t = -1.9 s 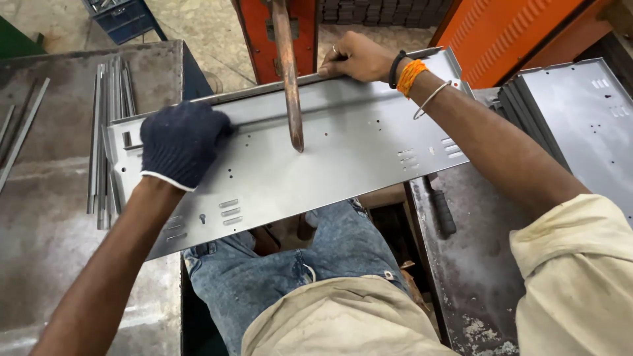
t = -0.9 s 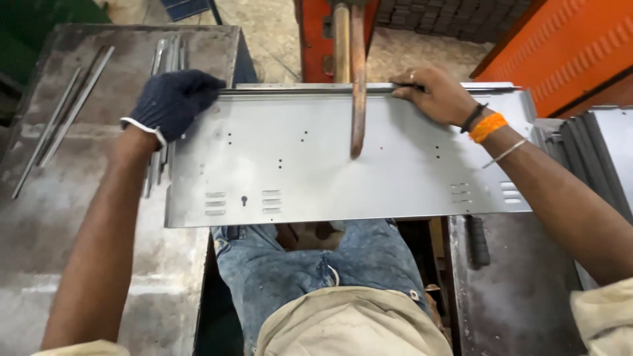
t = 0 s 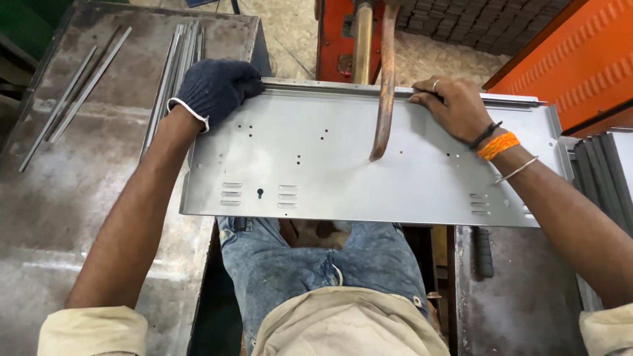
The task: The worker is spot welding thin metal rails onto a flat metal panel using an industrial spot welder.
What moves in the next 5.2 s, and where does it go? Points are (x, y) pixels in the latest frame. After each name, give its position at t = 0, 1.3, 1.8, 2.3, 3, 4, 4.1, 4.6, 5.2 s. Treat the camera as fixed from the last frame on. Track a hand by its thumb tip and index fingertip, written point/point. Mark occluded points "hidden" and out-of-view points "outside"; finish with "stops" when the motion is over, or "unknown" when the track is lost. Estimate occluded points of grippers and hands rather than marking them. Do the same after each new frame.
grey perforated metal panel: (368, 156) (366, 155) (369, 150) (368, 193) (371, 204) (418, 210) (425, 208) (427, 207) (435, 217)
thin metal rail: (381, 95) (377, 95) (377, 89) (382, 133) (383, 141) (430, 140) (438, 138) (438, 137) (446, 147)
long silver metal guide bar: (396, 91) (387, 89) (385, 84) (388, 129) (389, 136) (438, 136) (445, 134) (445, 133) (454, 142)
left hand: (262, 85)/(255, 77) (252, 86)/(259, 73) (251, 79)/(250, 74) (257, 113)/(253, 109) (245, 137)/(241, 133) (294, 131)/(293, 124) (297, 131)/(299, 122) (301, 130)/(300, 124) (309, 134)/(311, 128)
right hand: (416, 95)/(415, 88) (403, 92)/(408, 82) (408, 88)/(416, 91) (412, 132)/(422, 132) (410, 140)/(424, 142) (445, 145)/(463, 141) (451, 143)/(467, 134) (453, 141)/(471, 132) (462, 150)/(478, 145)

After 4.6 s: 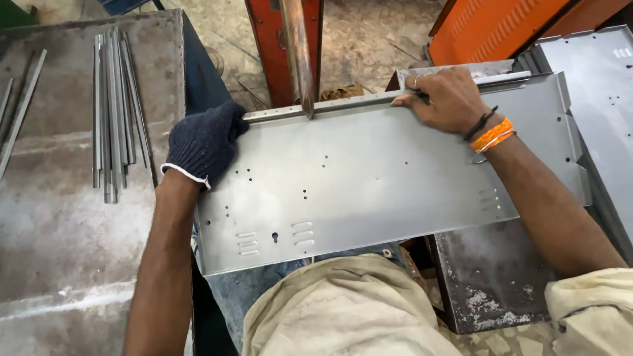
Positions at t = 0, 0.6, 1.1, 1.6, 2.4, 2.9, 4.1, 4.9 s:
grey perforated metal panel: (384, 174) (394, 182) (435, 168) (418, 172) (274, 182) (251, 195) (183, 230) (257, 236)
thin metal rail: (378, 103) (388, 110) (427, 99) (417, 99) (280, 111) (252, 125) (190, 159) (252, 183)
long silver metal guide bar: (384, 97) (394, 104) (430, 93) (422, 93) (280, 106) (252, 120) (190, 153) (262, 176)
left hand: (240, 127)/(239, 121) (250, 129)/(251, 122) (274, 86)/(275, 63) (287, 102)/(281, 82) (261, 136)/(246, 120) (290, 120)/(270, 118) (222, 153)/(198, 150) (285, 179)/(263, 180)
right hand: (394, 103)/(410, 90) (405, 110)/(420, 101) (440, 98)/(463, 89) (425, 96)/(453, 99) (364, 97)/(380, 94) (348, 106)/(364, 108) (364, 112)/(353, 97) (339, 179)/(338, 155)

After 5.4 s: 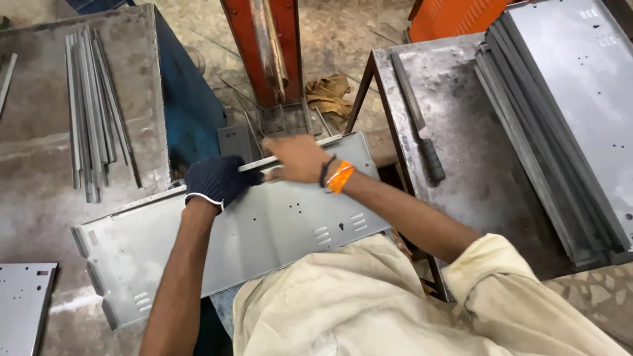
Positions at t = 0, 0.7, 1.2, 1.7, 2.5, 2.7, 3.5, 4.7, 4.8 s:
grey perforated metal panel: (237, 227) (150, 296) (107, 353) (126, 254) hidden hidden hidden hidden hidden
thin metal rail: (228, 178) (84, 301) outside hidden hidden hidden hidden hidden hidden
long silver metal guide bar: (262, 162) (253, 168) (222, 200) (371, 162) (568, 106) (529, 85) (504, 67) (365, 42) (308, 61)
grey perforated metal panel: (584, 99) (584, 99) (584, 99) (584, 99) (632, 92) (607, 88) outside (269, 110) (265, 107)
left hand: (257, 178)/(238, 174) (95, 256)/(95, 267) (66, 272)/(69, 266) (342, 157)/(349, 158) (435, 125)/(435, 131) (471, 120)/(469, 118) (402, 96)/(403, 80) (192, 109)/(162, 36) (195, 115)/(171, 35)
right hand: (273, 179)/(276, 152) (298, 178)/(305, 186) (247, 200)/(256, 197) (357, 170)/(374, 161) (556, 94)/(558, 92) (510, 84)/(517, 82) (498, 72)/(479, 72) (348, 53)/(341, 43) (312, 69)/(309, 56)

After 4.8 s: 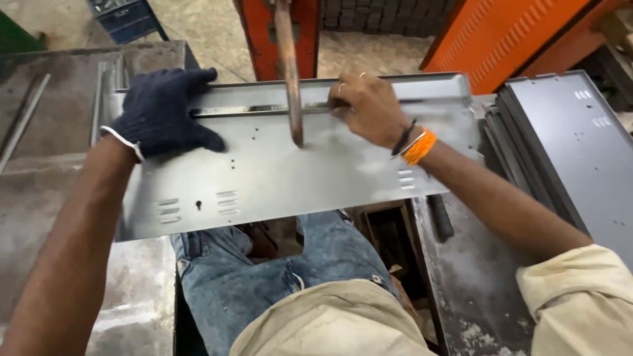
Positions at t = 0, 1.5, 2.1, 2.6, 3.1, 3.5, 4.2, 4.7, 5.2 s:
long silver metal guide bar: (331, 106) (340, 99) (323, 86) stops
grey perforated metal panel: (297, 153) (277, 152) (302, 155) (311, 154) (314, 155) (312, 153) (308, 148) (310, 148) (315, 151)
thin metal rail: hidden (121, 136) (74, 155) (190, 173) (303, 95) (315, 93) stops
left hand: (222, 145)/(212, 74) (146, 208)/(140, 213) (99, 256)/(109, 250) (20, 201)/(22, 186) (200, 115)/(183, 119) (178, 100)/(180, 94) (191, 107)/(185, 93) (193, 106)/(192, 85) (187, 109)/(188, 101)
right hand: (334, 113)/(332, 102) (350, 102)/(353, 106) (333, 84)/(333, 87) (322, 81)/(335, 77) (328, 80)/(332, 75) (338, 86)/(336, 78) (336, 85)/(331, 77) (330, 86)/(326, 80) (342, 85)/(354, 85)

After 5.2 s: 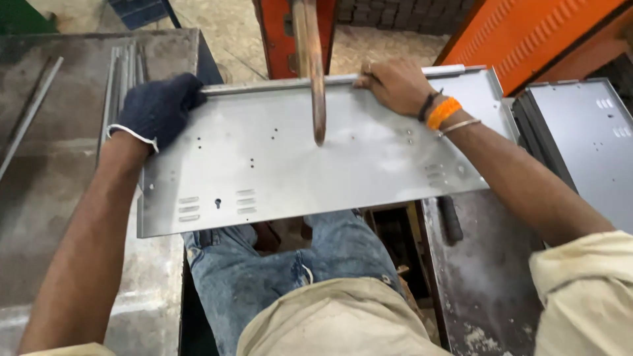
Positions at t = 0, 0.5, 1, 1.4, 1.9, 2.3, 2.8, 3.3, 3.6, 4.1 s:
long silver metal guide bar: (334, 80) (338, 120) (355, 118) (384, 123) (422, 120) (434, 119) (337, 121) (265, 132) (267, 132) (246, 130)
grey perforated metal panel: (326, 150) (327, 191) (342, 187) (374, 195) (421, 192) (434, 192) (327, 198) (261, 205) (264, 204) (240, 207)
thin metal rail: (331, 85) (333, 125) (350, 122) (379, 128) (419, 125) (431, 124) (334, 126) (264, 137) (266, 136) (243, 134)
left hand: (195, 97)/(196, 90) (194, 141)/(191, 131) (215, 139)/(212, 130) (246, 141)/(245, 132) (297, 122)/(289, 103) (287, 111)/(300, 96) (199, 137)/(190, 131) (287, 140)/(283, 129) (291, 138)/(275, 135) (286, 136)/(261, 133)
right hand: (357, 80)/(369, 81) (359, 122)/(377, 120) (369, 125)/(402, 123) (397, 133)/(423, 130) (438, 123)/(460, 125) (449, 123)/(469, 116) (392, 120)/(399, 112) (358, 124)/(363, 122) (356, 127)/(370, 128) (345, 129)/(346, 114)

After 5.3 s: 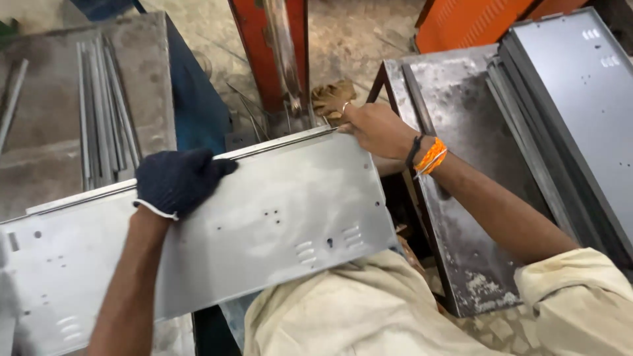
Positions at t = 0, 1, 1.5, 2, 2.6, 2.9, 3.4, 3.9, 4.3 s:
long silver metal guide bar: (198, 166) (299, 174) (285, 194) (278, 199) (568, 142) (566, 154) (593, 132) (502, 111) (493, 93)
grey perforated metal panel: (198, 242) (255, 252) (131, 306) (134, 292) stops
thin metal rail: (198, 172) (239, 200) (68, 323) hidden hidden hidden hidden hidden hidden
grey perforated metal panel: (582, 99) (582, 99) (582, 99) (582, 99) (582, 99) outside outside (614, 129) (440, 134)
left hand: (232, 168)/(204, 173) (259, 200)/(247, 195) (71, 298)/(70, 299) (236, 192)/(249, 193) (415, 205)/(419, 204) (418, 204)/(422, 205) (452, 198)/(455, 197) (489, 177)/(485, 155) (376, 159)/(378, 126)
right hand: (347, 129)/(352, 116) (302, 183)/(313, 168) (331, 200)/(343, 195) (315, 209)/(330, 200) (564, 141)/(568, 139) (564, 138)/(565, 134) (575, 123)/(587, 120) (498, 123)/(488, 135) (489, 101)/(468, 112)

